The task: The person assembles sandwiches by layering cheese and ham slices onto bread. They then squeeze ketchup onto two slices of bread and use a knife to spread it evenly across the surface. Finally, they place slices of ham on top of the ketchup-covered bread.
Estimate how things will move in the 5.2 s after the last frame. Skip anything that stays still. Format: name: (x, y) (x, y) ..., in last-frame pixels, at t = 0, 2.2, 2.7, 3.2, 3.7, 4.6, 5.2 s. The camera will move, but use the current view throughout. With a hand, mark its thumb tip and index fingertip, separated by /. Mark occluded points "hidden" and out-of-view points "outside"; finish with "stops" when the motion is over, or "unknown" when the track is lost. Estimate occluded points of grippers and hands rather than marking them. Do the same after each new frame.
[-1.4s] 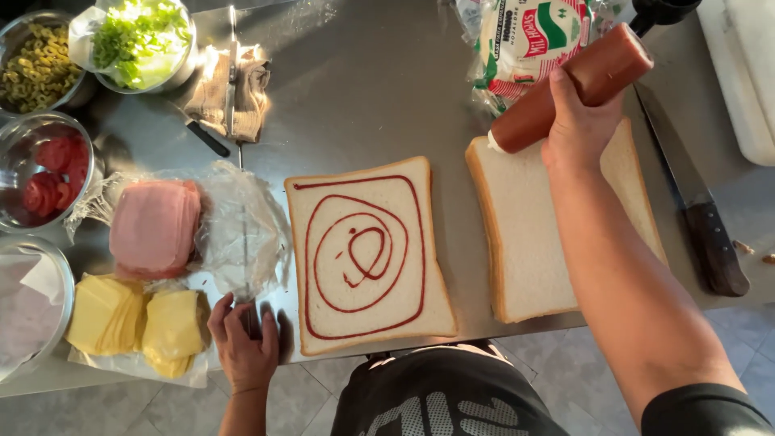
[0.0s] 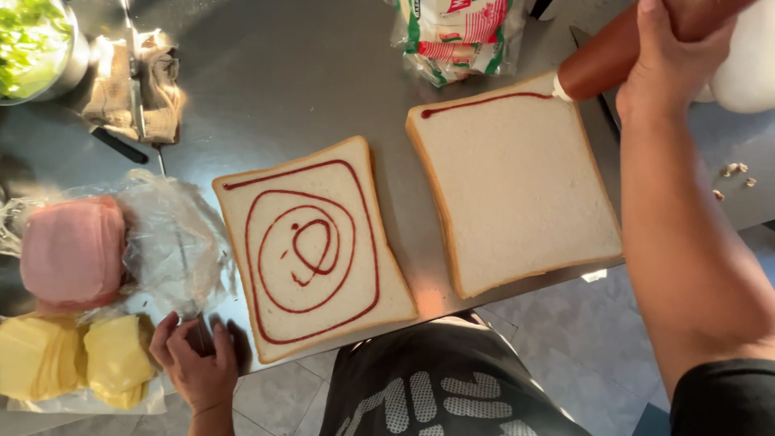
red ketchup squeeze bottle: (648, 36) hidden (593, 160) (652, 139) (642, 107) (741, 130) (443, 298)
left hand: (214, 325)/(192, 323) (208, 332)/(194, 330) (209, 334)/(195, 331) (209, 332)/(194, 331) (205, 331)/(190, 334) (253, 334)/(236, 334) (421, 296)/(479, 278)

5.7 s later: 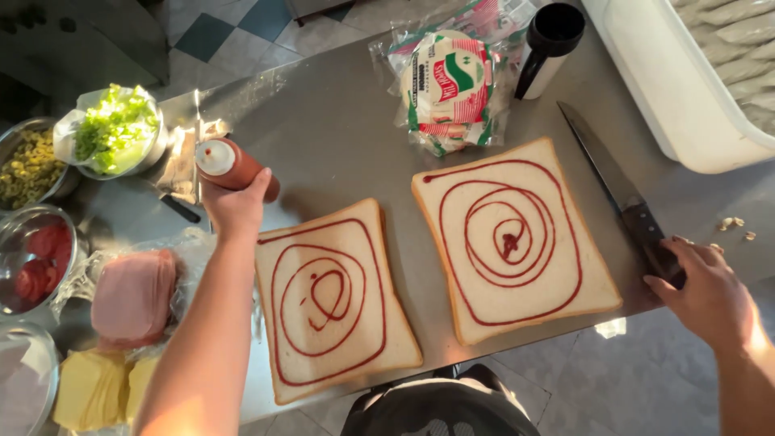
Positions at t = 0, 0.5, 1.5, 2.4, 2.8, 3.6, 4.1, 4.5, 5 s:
large knife with dark handle: (622, 196) (696, 241) (475, 326) (427, 314) (447, 217) (409, 229) (402, 316) (423, 219) (460, 216)
left hand: (266, 170)/(218, 155) (245, 211)/(209, 199) (319, 391)/(259, 359) stops
right hand: (652, 281)/(669, 242) (685, 325)/(693, 312) (564, 322)/(514, 309) (482, 301)/(455, 294) (506, 234)/(477, 211) (466, 246)/(439, 227) (457, 309)/(426, 301) (482, 239)/(457, 216) (519, 234)/(493, 211)

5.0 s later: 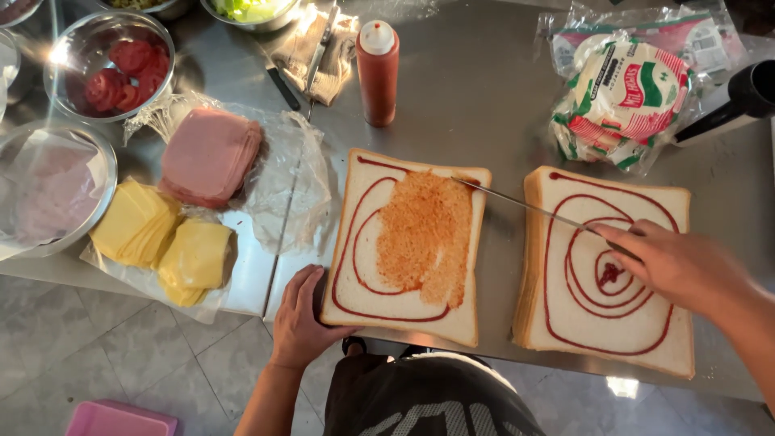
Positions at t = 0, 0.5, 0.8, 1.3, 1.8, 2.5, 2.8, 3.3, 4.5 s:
large knife with dark handle: (563, 219) (565, 221) (557, 249) (557, 326) (558, 398) outside (461, 419) (358, 396) (327, 399)
left hand: (361, 322)/(318, 270) (362, 323)/(317, 273) (362, 323)/(317, 272) (362, 323)/(318, 271) (359, 322)/(322, 271) (324, 323)/(321, 266) (312, 322)/(316, 262) (311, 323)/(312, 257) (310, 322)/(306, 252)
right hand: (620, 262)/(599, 229) (625, 259)/(599, 228) (626, 289)/(598, 260) (638, 371)/(598, 332) outside/(596, 410) outside outside outside/(354, 433) outside/(330, 431)

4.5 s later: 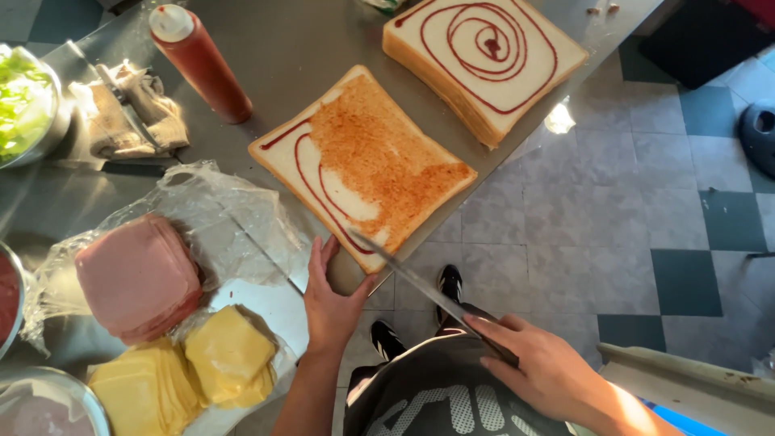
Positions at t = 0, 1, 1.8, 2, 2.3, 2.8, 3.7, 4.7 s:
large knife with dark handle: (444, 302) (459, 300) (485, 240) (467, 230) (465, 219) (429, 171) (386, 185) (376, 203)
left hand: (375, 279)/(315, 239) (376, 278)/(315, 240) (378, 275)/(354, 271) (380, 272)/(355, 268) (379, 263)/(356, 264) (380, 261)/(358, 263) (373, 265)/(348, 267) (369, 276)/(347, 260)
right hand: (488, 358)/(470, 315) (501, 355)/(482, 311) (545, 245)/(508, 232) (523, 219)/(484, 213) (516, 205)/(475, 201) (483, 185)/(446, 167) (421, 208)/(400, 178) (402, 230)/(389, 192)

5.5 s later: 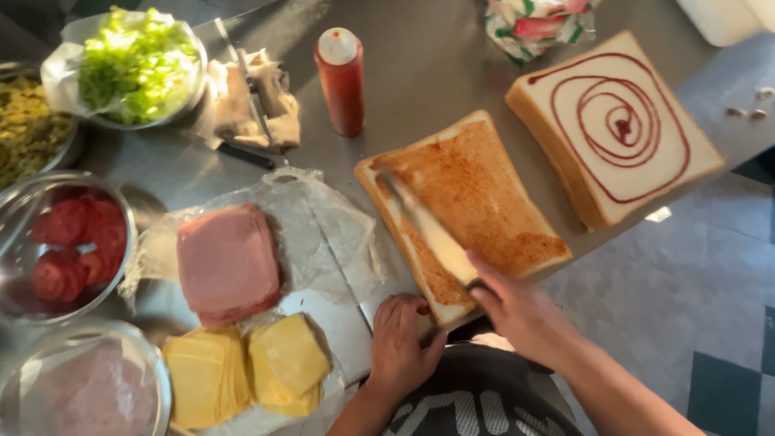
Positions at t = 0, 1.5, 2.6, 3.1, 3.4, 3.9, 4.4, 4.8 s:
large knife with dark handle: (453, 257) (528, 207) (550, 273) (553, 320) (512, 322) (582, 307) (746, 291) (743, 145)
left hand: (445, 333)/(427, 313) (449, 323)/(428, 314) (451, 326)/(416, 285) (453, 328)/(415, 285) (453, 329)/(417, 287) (458, 328)/(422, 285) (449, 329)/(406, 287) (472, 297)/(457, 285)
right hand: (480, 293)/(472, 253) (558, 255)/(549, 216) (596, 367)/(577, 299) (609, 402)/(575, 346) (551, 384)/(532, 345) (607, 370)/(598, 320) outside outside

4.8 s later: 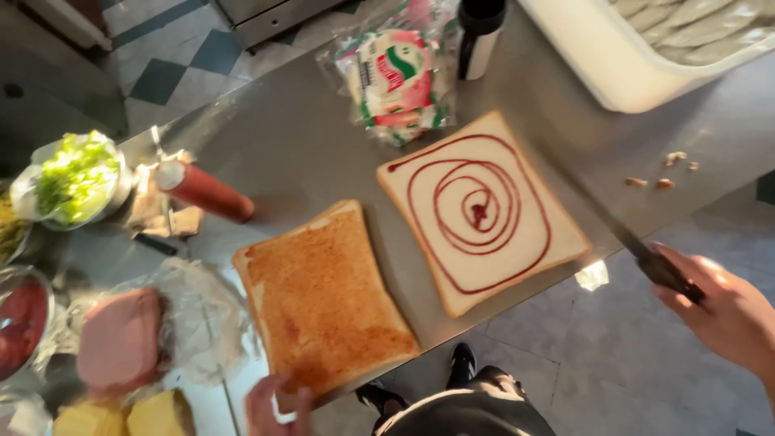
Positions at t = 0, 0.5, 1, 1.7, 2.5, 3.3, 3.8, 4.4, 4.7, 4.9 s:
large knife with dark handle: (618, 228) (582, 141) (575, 134) (632, 197) (556, 138) (590, 218) (564, 142) (576, 131) (562, 126) (572, 127)
left hand: (308, 386)/(293, 373) (470, 340)/(418, 283) (487, 318)/(421, 276) (486, 306)/(418, 296) (488, 304)/(426, 292) stops
right hand: (662, 290)/(659, 248) (641, 162)/(618, 135) (642, 145)/(612, 123) (744, 165)/(670, 175) (619, 145)/(587, 129) (665, 180)/(626, 190) (637, 147)/(605, 131) (651, 140)/(625, 123) (628, 128)/(602, 117) (641, 126)/(611, 119)

